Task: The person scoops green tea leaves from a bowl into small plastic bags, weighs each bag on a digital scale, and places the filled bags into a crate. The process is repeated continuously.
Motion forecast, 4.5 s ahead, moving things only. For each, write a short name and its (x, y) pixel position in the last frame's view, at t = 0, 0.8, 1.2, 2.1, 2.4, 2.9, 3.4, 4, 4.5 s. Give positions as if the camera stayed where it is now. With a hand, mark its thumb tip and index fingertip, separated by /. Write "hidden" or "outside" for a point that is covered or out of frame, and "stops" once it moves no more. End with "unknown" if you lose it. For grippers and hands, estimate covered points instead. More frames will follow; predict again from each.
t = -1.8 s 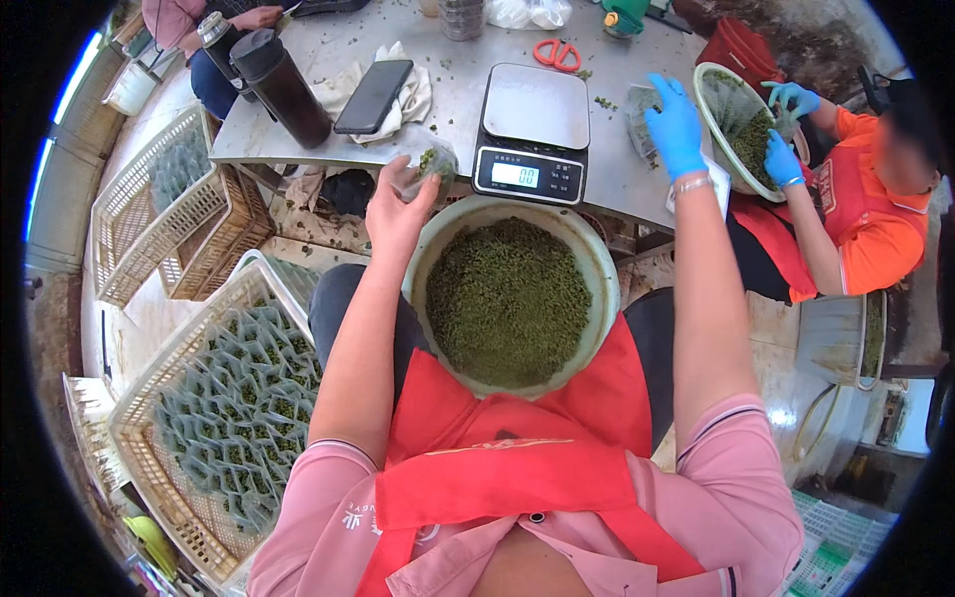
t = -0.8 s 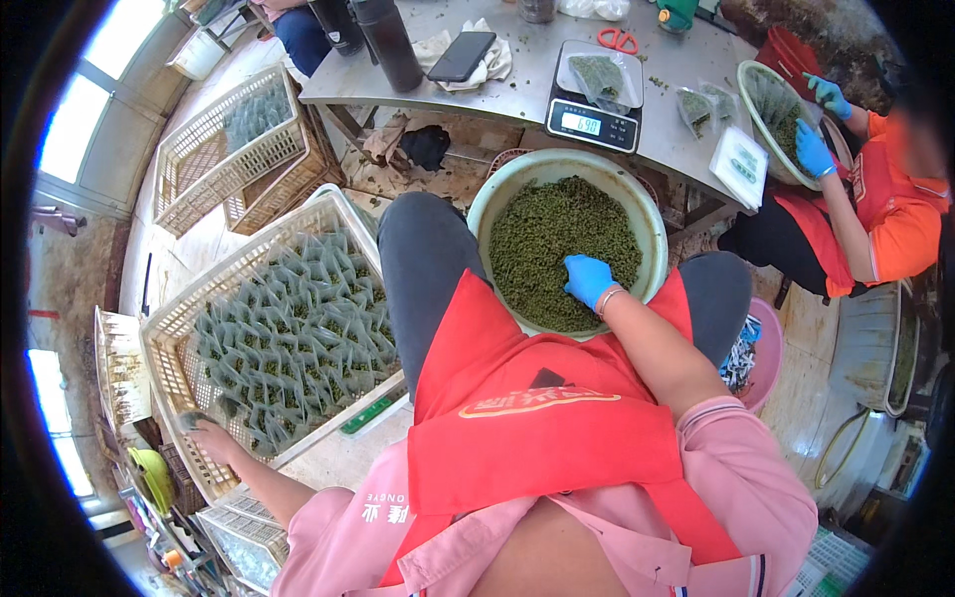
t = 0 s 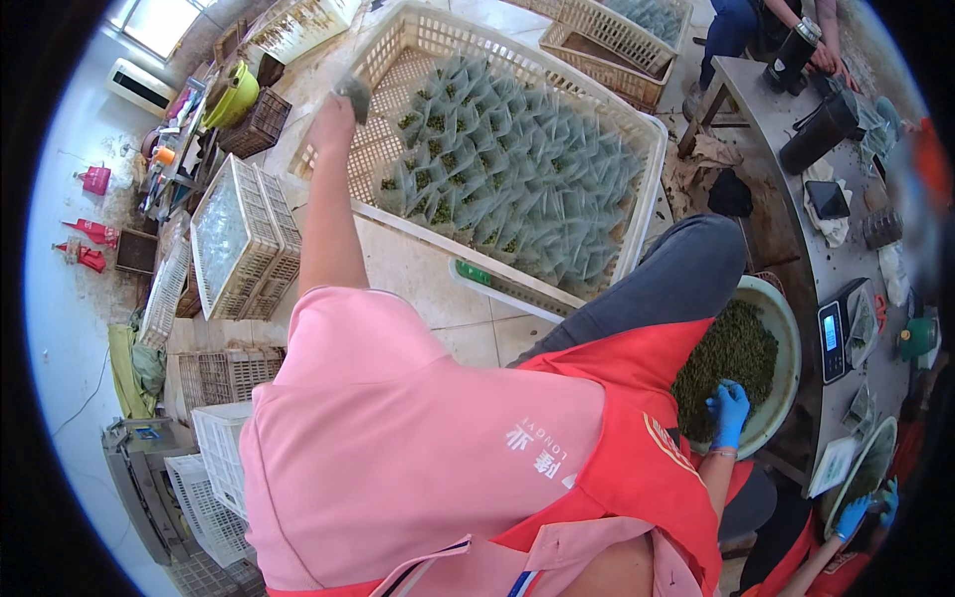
left hand: (343, 97)/(337, 103) (512, 137)/(518, 100) (750, 341)/(772, 333) (761, 369)/(772, 356) (759, 355)/(765, 347) (786, 366)/(784, 357) (771, 367)/(774, 359) (846, 351)/(838, 352) (826, 271)/(821, 273)
right hand: (723, 385)/(722, 383) (834, 342)/(849, 326) (775, 368)/(777, 363) (827, 337)/(850, 316) (825, 350)/(830, 343) (794, 366)/(799, 356) (784, 377)/(784, 371) (782, 378)/(781, 375) (834, 346)/(847, 334)

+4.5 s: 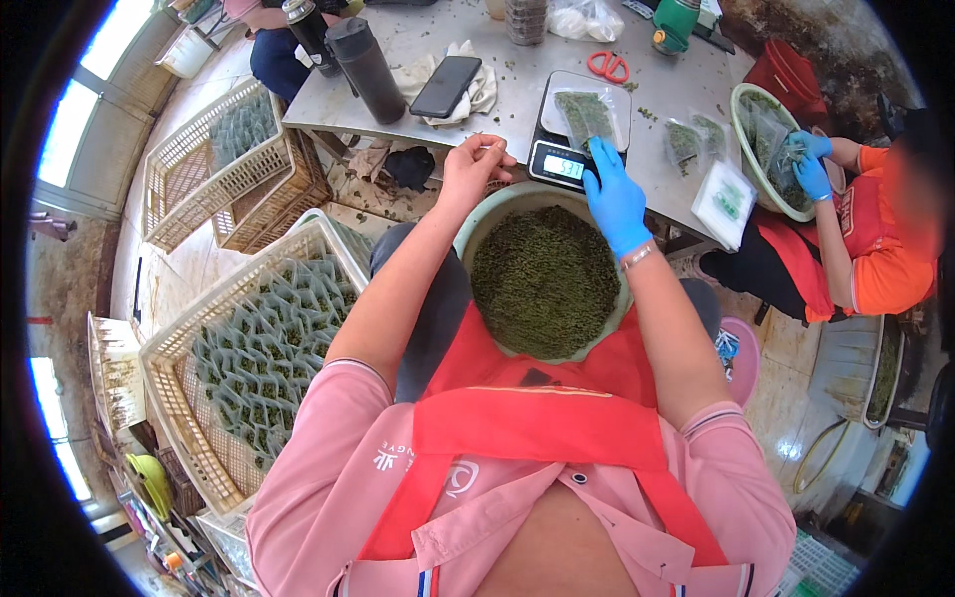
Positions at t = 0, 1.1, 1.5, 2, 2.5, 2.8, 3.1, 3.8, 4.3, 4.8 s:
small plastic bag of green leaves: (585, 118) (521, 149) (494, 152) (220, 335) (242, 424) hidden hidden hidden hidden hidden
small plastic bag of green leaves: (682, 143) (682, 143) (683, 136) (570, 111) (574, 120) stops
left hand: (503, 148)/(506, 149) (517, 168)/(503, 139) (485, 146)/(480, 140) (211, 346)/(213, 337) (255, 434)/(244, 438) (240, 378)/(217, 371) (499, 283)/(500, 251) (558, 231)/(571, 199) (568, 164)/(597, 142) (494, 175)/(493, 156)
right hand: (592, 170)/(592, 146) (542, 180)/(525, 156) (682, 144)/(683, 136) (595, 137)/(592, 119) (566, 274)/(567, 257) (539, 303)/(544, 292) (555, 284)/(555, 277) (593, 169)/(593, 167) (588, 206)/(585, 208) (591, 169)/(587, 147)

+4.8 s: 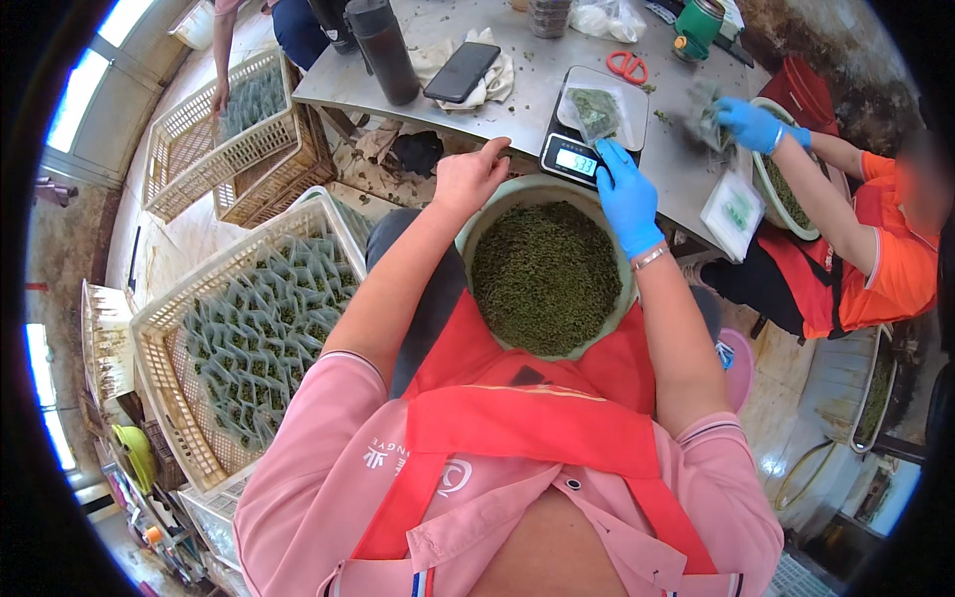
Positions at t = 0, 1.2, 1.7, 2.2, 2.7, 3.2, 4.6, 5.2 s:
small plastic bag of green leaves: (592, 113) (520, 146) (494, 147) (182, 398) (230, 425) hidden hidden hidden
small plastic bag of green leaves: hidden hidden (649, 90) (597, 117) stops
clump of green leaves: hidden hidden hidden hidden hidden hidden (606, 151) (578, 215)
left hand: (504, 164)/(505, 144) (516, 169)/(505, 133) (482, 155)/(471, 139) (192, 399)/(182, 399) (233, 430)/(227, 432) (487, 284)/(488, 248) (538, 251)/(541, 238) (564, 233)/(565, 212)
right hand: (603, 166)/(601, 144) (533, 170)/(517, 144) (648, 107)/(658, 87) (548, 262)/(555, 247) (544, 285)/(548, 284) (553, 273)/(546, 265) (603, 158)/(609, 153) (586, 223)/(590, 217)

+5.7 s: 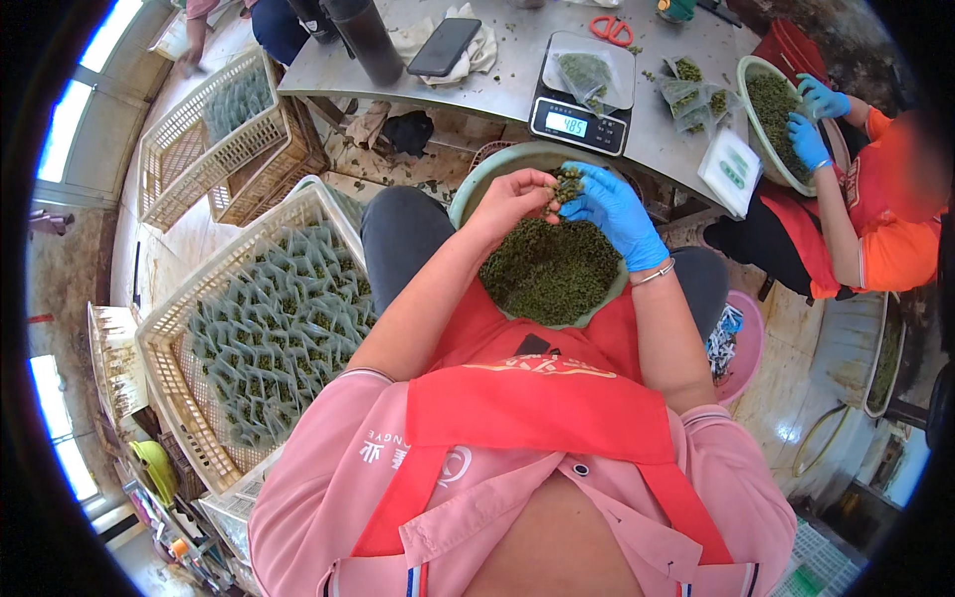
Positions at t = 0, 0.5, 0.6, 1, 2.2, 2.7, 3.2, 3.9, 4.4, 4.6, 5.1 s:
clump of green leaves: (566, 187) (559, 195) (563, 194) (611, 116) (604, 104) (604, 104) hidden hidden hidden hidden hidden
left hand: (550, 189)/(553, 184) (547, 202)/(545, 195) (552, 203)/(550, 195) (550, 210)/(550, 208) (554, 234)/(554, 218) (581, 155)/(595, 126) (575, 123)/(594, 100) (580, 193)/(580, 170) (544, 202)/(539, 213) (544, 206)/(540, 218) (537, 199)/(537, 173)
right hand: (583, 182)/(572, 169) (576, 192)/(571, 187) (583, 185)/(579, 180) (630, 131)/(631, 127) (623, 148)/(625, 143) (606, 120)/(611, 131) (605, 115)/(603, 126) (593, 181)/(592, 178) (606, 194)/(602, 198) (621, 140)/(608, 142) (619, 154)/(618, 133)

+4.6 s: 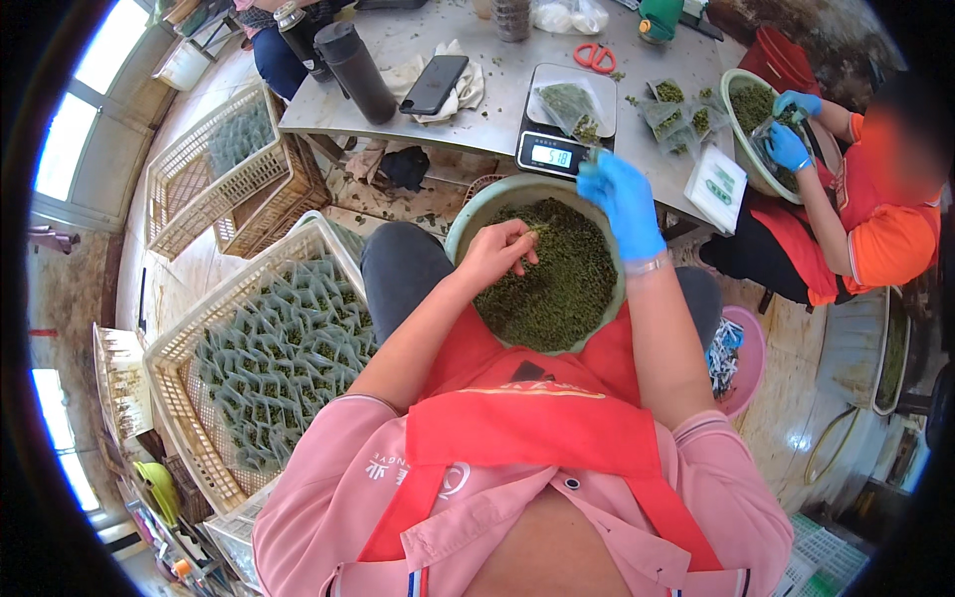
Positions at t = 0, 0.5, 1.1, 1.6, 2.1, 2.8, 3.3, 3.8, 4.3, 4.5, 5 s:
small plastic bag of green leaves: (569, 109) (569, 109) (512, 121) (497, 147) (480, 140) (333, 210) (196, 435) (237, 445) hidden hidden hidden
small plastic bag of green leaves: (664, 121) (664, 121) (664, 121) (664, 121) (649, 100) (552, 116) stops
left hand: (534, 237)/(531, 248) (526, 231)/(525, 205) (493, 158)/(474, 136) (502, 175)/(487, 145) (493, 158)/(469, 146) (319, 232)/(322, 221) (206, 444)/(201, 446) (239, 449)/(226, 439) (377, 273)/(377, 251) (464, 248)/(471, 229) (532, 238)/(537, 211)
right hand: (605, 168)/(593, 172) (605, 182)/(602, 161) (528, 143)/(529, 139) (502, 173)/(498, 158) (641, 84)/(644, 72) (570, 154)/(577, 129) (543, 238)/(534, 225) (551, 280)/(558, 267) (572, 225)/(570, 203) (577, 161)/(567, 128) (579, 190)/(586, 182)

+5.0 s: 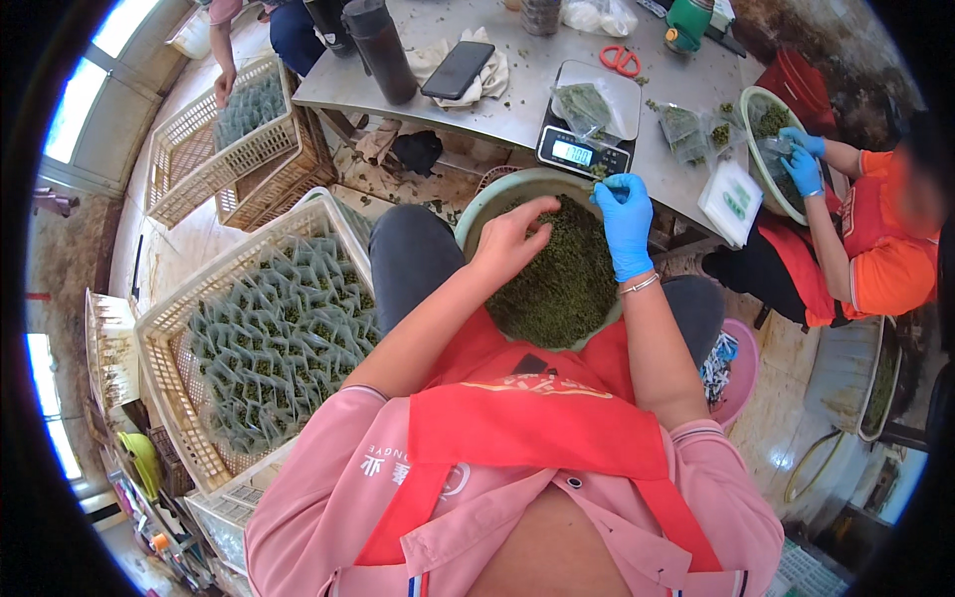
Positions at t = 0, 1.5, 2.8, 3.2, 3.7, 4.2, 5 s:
small plastic bag of green leaves: (582, 109) (582, 109) (506, 142) (478, 146) (182, 328) (212, 392) hidden
small plastic bag of green leaves: (680, 133) (680, 133) (680, 133) (666, 116) (579, 115) stops
left hand: (546, 233)/(553, 207) (551, 252)/(556, 230) (502, 165)/(489, 134) (463, 144)/(457, 138) (182, 336)/(188, 332) (216, 396)/(211, 394) (468, 240)/(473, 222)
right hand: (596, 190)/(604, 183) (612, 185)/(613, 162) (548, 163)/(537, 144) (680, 112)/(674, 105) (607, 150)/(603, 131) (545, 263)/(543, 250) (565, 220)/(563, 211)

